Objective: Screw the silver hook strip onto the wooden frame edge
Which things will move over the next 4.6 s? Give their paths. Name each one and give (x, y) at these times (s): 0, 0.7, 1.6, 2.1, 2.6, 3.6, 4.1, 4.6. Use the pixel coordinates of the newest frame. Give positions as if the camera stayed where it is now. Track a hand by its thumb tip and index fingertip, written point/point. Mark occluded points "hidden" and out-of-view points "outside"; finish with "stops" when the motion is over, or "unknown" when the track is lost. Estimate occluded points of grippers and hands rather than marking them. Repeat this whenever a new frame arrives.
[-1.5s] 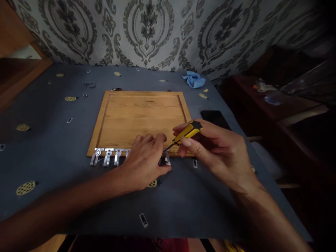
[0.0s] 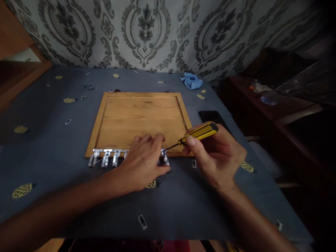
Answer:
yellow and black screwdriver: (194, 136) (188, 138) (194, 135) (191, 134) (207, 129) (191, 131) (170, 123) (170, 123)
right hand: (184, 137)/(187, 136) (170, 144)/(179, 145) (180, 139)/(183, 140) (177, 139)/(179, 138) (191, 132)/(193, 132) (183, 131)/(184, 134) (180, 127)/(176, 130) (172, 160)/(162, 149)

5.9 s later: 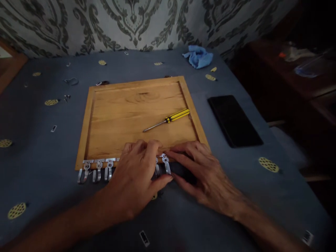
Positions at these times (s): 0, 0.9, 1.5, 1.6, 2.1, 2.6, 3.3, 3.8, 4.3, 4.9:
right hand: (173, 172)/(162, 155) (170, 174)/(165, 153) (168, 186)/(164, 153) (169, 188)/(164, 154) (169, 172)/(164, 154) (166, 171)/(163, 155) stops

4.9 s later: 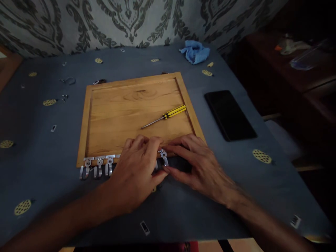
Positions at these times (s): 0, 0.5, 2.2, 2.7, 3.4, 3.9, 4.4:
left hand: (163, 165)/(164, 147) (163, 167)/(163, 147) (163, 167)/(166, 148) (156, 206)/(170, 202) outside (83, 205)/(90, 200) (79, 195)/(87, 195)
right hand: (163, 165)/(162, 150) (166, 167)/(163, 149) (166, 166)/(163, 151) (166, 167)/(162, 151) (163, 168)/(160, 153) (159, 172)/(159, 155) (161, 171)/(159, 157)

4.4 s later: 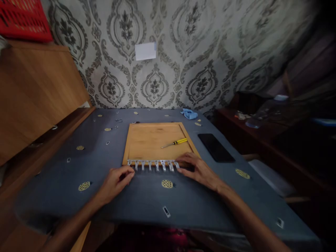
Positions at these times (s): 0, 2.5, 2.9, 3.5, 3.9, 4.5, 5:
left hand: (133, 172)/(133, 177) (118, 129)/(117, 126) stops

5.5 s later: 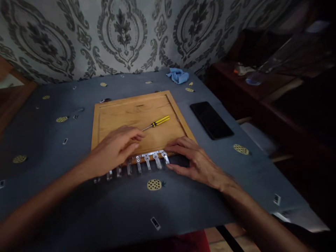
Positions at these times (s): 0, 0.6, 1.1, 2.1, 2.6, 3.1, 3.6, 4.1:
yellow and black screwdriver: (156, 123) (156, 123) (156, 123) (156, 123) (155, 125) (196, 121) (188, 129) (183, 132)
left hand: (138, 142)/(144, 138) (167, 167)/(167, 142) (166, 165)/(168, 144) (167, 165)/(163, 142) (167, 166)/(163, 142) (167, 167)/(163, 145) stops
right hand: (167, 166)/(164, 152) (166, 165)/(163, 153) (167, 166)/(163, 153) (173, 148)/(166, 142) (167, 126)/(161, 124) (205, 109)/(200, 115) (193, 122)/(190, 125) (187, 129)/(184, 131)

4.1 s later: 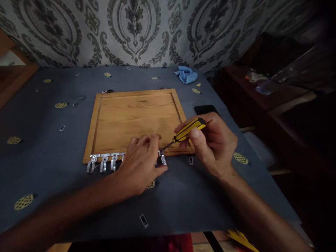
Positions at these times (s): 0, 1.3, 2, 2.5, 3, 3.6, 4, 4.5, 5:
yellow and black screwdriver: (185, 132) (183, 140) (179, 139) (197, 133) (185, 134) (182, 137) (189, 136) (190, 131) (187, 134)
right hand: (189, 129)/(186, 131) (166, 144)/(177, 144) (168, 146)/(172, 143) (185, 133)/(188, 136) (172, 138)/(178, 139) (170, 143)/(173, 143) (176, 137)/(183, 143) (176, 132)/(184, 137) (171, 138)/(180, 141)

